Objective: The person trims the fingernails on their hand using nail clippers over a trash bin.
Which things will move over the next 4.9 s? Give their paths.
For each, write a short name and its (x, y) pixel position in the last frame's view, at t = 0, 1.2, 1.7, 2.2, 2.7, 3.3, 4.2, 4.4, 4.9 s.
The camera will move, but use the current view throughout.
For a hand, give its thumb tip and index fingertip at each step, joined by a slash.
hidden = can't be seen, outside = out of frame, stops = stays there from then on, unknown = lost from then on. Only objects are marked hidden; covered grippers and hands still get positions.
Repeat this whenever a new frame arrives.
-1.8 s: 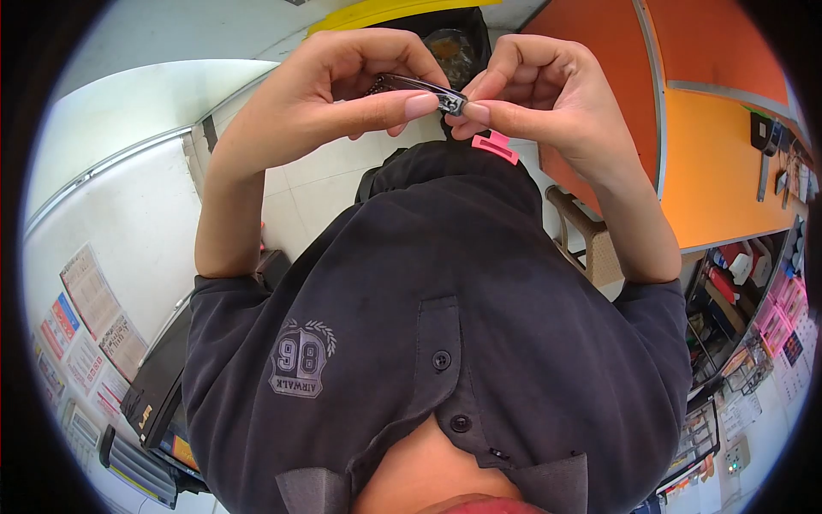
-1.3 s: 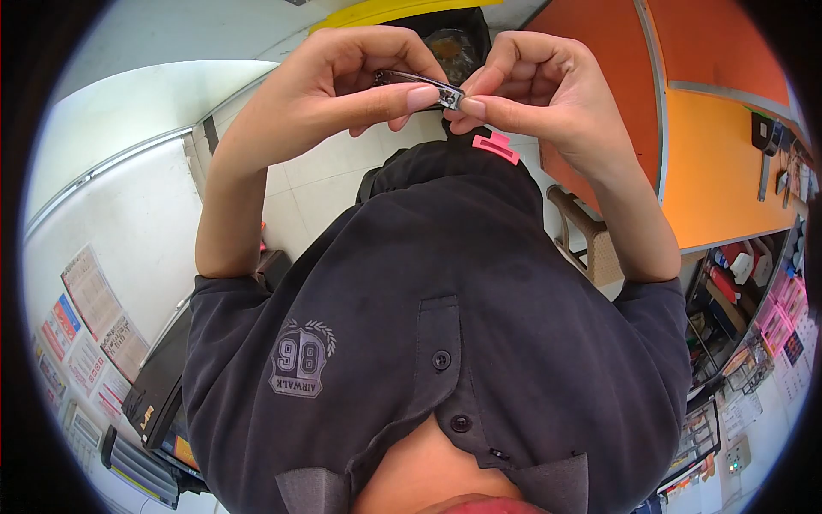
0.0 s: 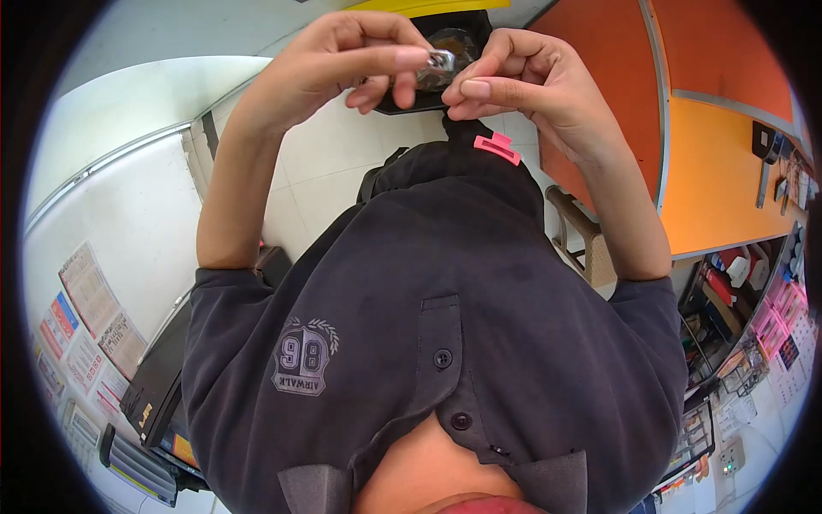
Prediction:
silver metal nail clippers: (432, 60) (452, 83) (465, 89) (447, 91) (423, 96) (372, 66) (419, 88) (425, 89) (439, 87)
left hand: (411, 51)/(420, 65) (469, 103)/(459, 80) (485, 111)/(476, 92) (475, 110)/(467, 96) (435, 101)/(439, 101) (348, 58)/(395, 72) (431, 114)/(433, 80) (437, 111)/(439, 84) (450, 99)/(456, 86)
right hand: (476, 83)/(475, 81) (520, 92)/(495, 89) (521, 101)/(515, 101) (505, 101)/(497, 99) (478, 102)/(471, 100) (490, 64)/(441, 84) (487, 83)/(468, 77) (483, 86)/(472, 79) (493, 80)/(482, 78)

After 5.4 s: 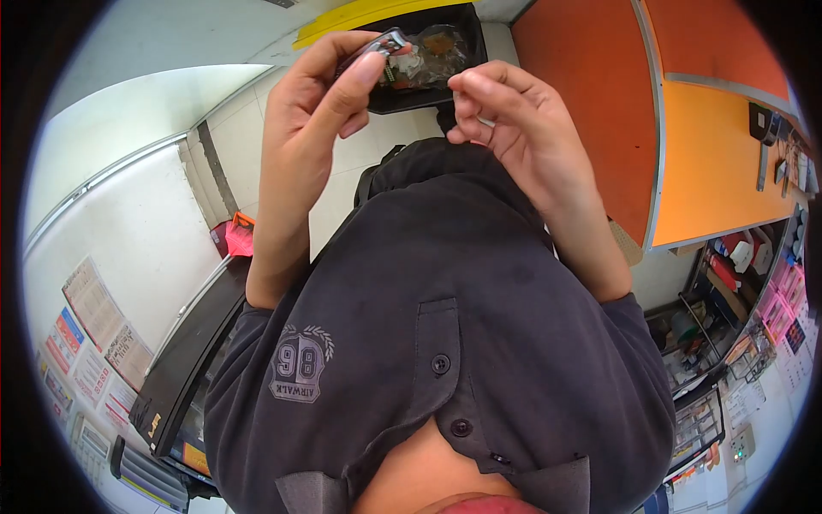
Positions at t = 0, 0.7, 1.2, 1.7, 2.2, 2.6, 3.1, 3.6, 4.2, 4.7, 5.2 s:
silver metal nail clippers: (378, 48) (348, 56) (329, 62) (335, 91) (366, 108) (389, 116) (400, 117) (402, 112) (399, 101) stops
right hand: (479, 80)/(454, 86) (474, 81)/(422, 109) (441, 82)/(427, 115) (432, 88)/(401, 121) (447, 94)/(426, 112) (487, 88)/(465, 100) (477, 109)/(455, 102) (459, 109)/(453, 102) (449, 93)/(447, 90) (440, 93)/(441, 93) (442, 90)/(442, 91)

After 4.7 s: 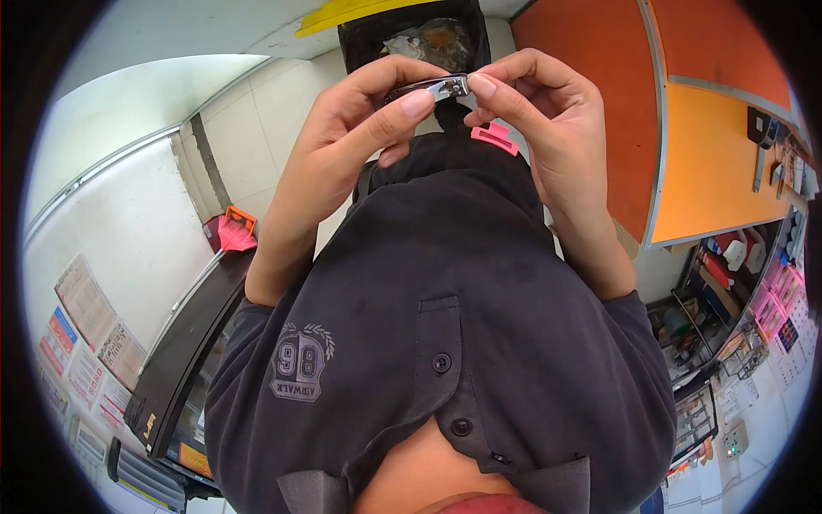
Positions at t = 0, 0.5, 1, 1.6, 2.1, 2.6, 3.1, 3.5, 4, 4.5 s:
silver metal nail clippers: (432, 87) (436, 87) (360, 26) (367, 35) (352, 13) (334, 24) (323, 34) (281, 49) (334, 64) (356, 76)
left hand: (421, 95)/(449, 83) (420, 92)/(452, 83) (354, 26)/(408, 41) (377, 36)/(380, 32) (347, 14)/(373, 12) (332, 31)/(355, 14) (319, 44)/(348, 22) (295, 81)/(289, 14) (324, 92)/(329, 33) (338, 105)/(355, 42)
right hand: (479, 83)/(477, 83) (480, 81)/(478, 82) (528, 44)/(485, 43) (639, 0)/(598, 44) (655, 4)/(628, 70) (552, 19)/(499, 54) (485, 38)/(448, 74) (485, 40)/(417, 78) (472, 55)/(413, 91) (458, 63)/(395, 104)

